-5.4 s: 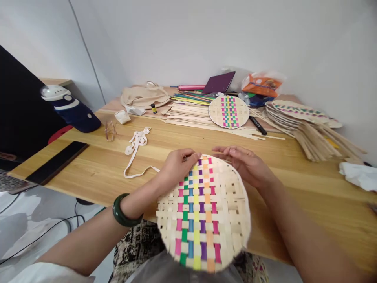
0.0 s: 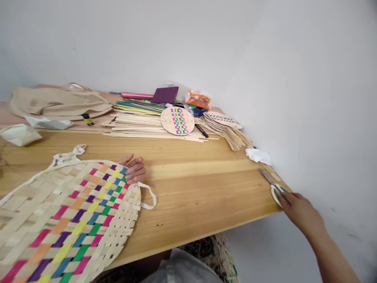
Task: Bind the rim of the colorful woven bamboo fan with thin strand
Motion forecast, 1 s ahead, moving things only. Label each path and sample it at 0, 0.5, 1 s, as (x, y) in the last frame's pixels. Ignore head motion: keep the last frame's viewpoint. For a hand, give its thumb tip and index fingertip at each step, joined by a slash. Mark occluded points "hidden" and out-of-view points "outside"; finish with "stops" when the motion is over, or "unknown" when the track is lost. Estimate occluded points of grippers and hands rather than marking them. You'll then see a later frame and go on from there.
colorful woven bamboo fan: hidden (77, 232) (85, 233)
white-handled scissors: (277, 189) (247, 185) (205, 179)
white fabric ribbon: hidden (47, 167) (38, 173)

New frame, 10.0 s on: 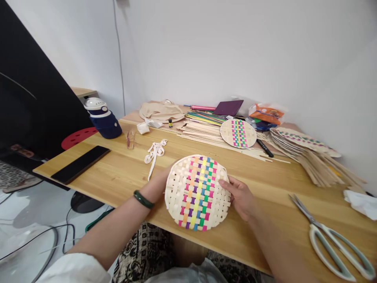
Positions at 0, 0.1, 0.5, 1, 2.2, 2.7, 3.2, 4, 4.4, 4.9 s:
colorful woven bamboo fan: (197, 193) (205, 194) (213, 204) (213, 205) (209, 211) (215, 238) (212, 240) (203, 268) (196, 255) (206, 266)
white fabric ribbon: (155, 154) (155, 154) (159, 152) (161, 150) (160, 152) (157, 158) (158, 158) stops
thin binding strand: hidden hidden hidden (215, 170) hidden hidden hidden (215, 207) (220, 211) (227, 190)
right hand: (218, 181)/(214, 177) (222, 181)/(217, 178) (231, 168)/(229, 166) (219, 169)/(217, 170) unknown

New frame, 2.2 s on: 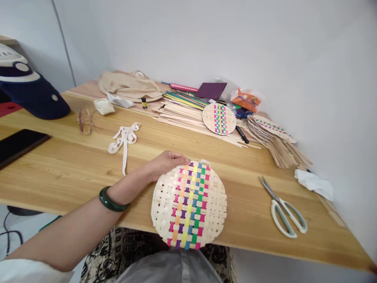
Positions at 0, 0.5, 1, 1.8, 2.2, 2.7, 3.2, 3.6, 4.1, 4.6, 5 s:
colorful woven bamboo fan: (189, 204) (195, 236) (192, 237) (181, 272) (174, 258) (184, 269) (184, 263) (158, 242) (160, 194) (163, 197) (163, 197)
white fabric ribbon: (125, 141) (119, 148) (121, 149) (119, 152) (119, 151) (120, 151) (121, 150) (123, 146) (124, 140) (125, 143) (125, 143)
thin binding strand: hidden hidden hidden (196, 202) (201, 208) (208, 181) (209, 177) (225, 177) (220, 181) (217, 198) (207, 204)
left hand: (194, 162)/(191, 168) (191, 176)/(191, 184) (188, 194)/(186, 191) (187, 208)/(190, 205) (185, 206)/(187, 202) (188, 203)/(192, 199) (188, 201)/(191, 196) (172, 188)/(174, 183) (172, 157)/(172, 153) (223, 204)/(222, 200) (211, 200)/(210, 199)

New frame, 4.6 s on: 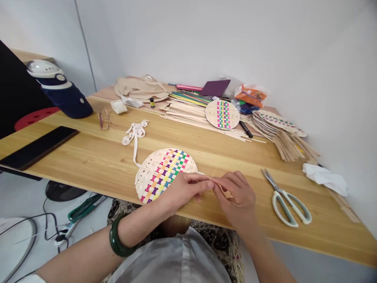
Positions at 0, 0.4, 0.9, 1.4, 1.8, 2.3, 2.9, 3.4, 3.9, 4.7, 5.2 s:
white-handled scissors: (285, 197) (285, 197) (285, 197) (285, 197) (285, 197) (285, 197) (285, 197) (285, 197) (300, 209) (309, 211) (309, 211)
thin binding strand: (213, 180) (204, 185) (203, 186) (202, 191) (203, 193) (202, 192) (204, 185) (205, 185) (206, 184) (200, 180) (201, 182)
left hand: (217, 184)/(218, 184) (206, 180)/(207, 182) (202, 180)/(203, 186) (209, 198)/(207, 204) (208, 198)/(208, 205) (206, 196)/(207, 202) (202, 187)/(204, 192) (203, 188)/(200, 194) (208, 184)/(205, 192) (201, 179)/(201, 186) (199, 179)/(200, 185)
right hand: (214, 181)/(208, 184) (208, 191)/(203, 193) (206, 192)/(203, 189) (205, 192)/(201, 194) (204, 188)/(204, 197) (203, 187)/(203, 194) (208, 184)/(207, 188) (213, 184)/(211, 185) (302, 211)/(302, 205) (203, 184)/(199, 182) (203, 183)/(201, 187)

